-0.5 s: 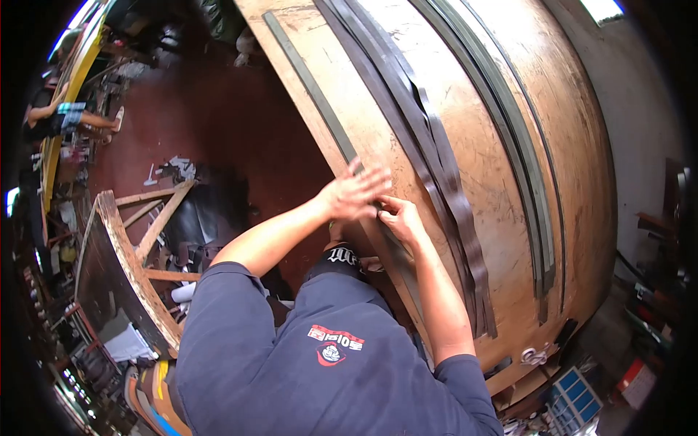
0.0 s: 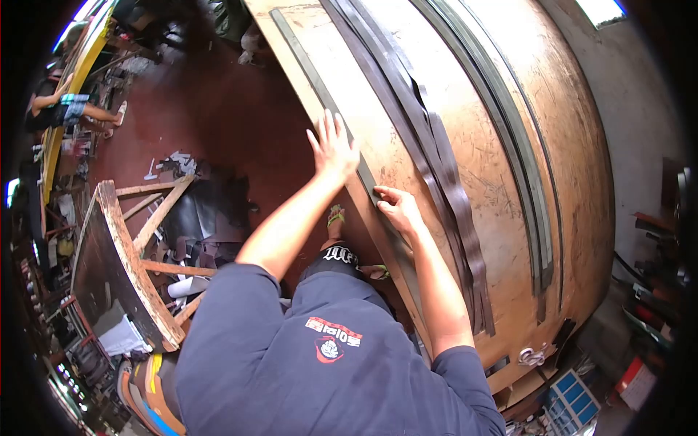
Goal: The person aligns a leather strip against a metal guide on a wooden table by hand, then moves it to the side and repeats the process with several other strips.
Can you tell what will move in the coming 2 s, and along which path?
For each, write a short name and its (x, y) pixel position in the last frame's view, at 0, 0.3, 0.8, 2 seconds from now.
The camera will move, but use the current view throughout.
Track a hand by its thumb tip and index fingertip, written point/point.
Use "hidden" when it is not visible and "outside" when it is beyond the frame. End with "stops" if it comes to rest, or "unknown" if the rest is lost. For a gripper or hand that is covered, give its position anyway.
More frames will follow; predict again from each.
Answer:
long dark gray-green strip: (373, 193) (382, 212) (390, 229) (389, 229)
left hand: (355, 135)/(333, 112) (360, 149)/(338, 129) stops
right hand: (379, 205)/(377, 189) (385, 222)/(389, 192) (391, 243)/(389, 224) (390, 241)/(388, 224)

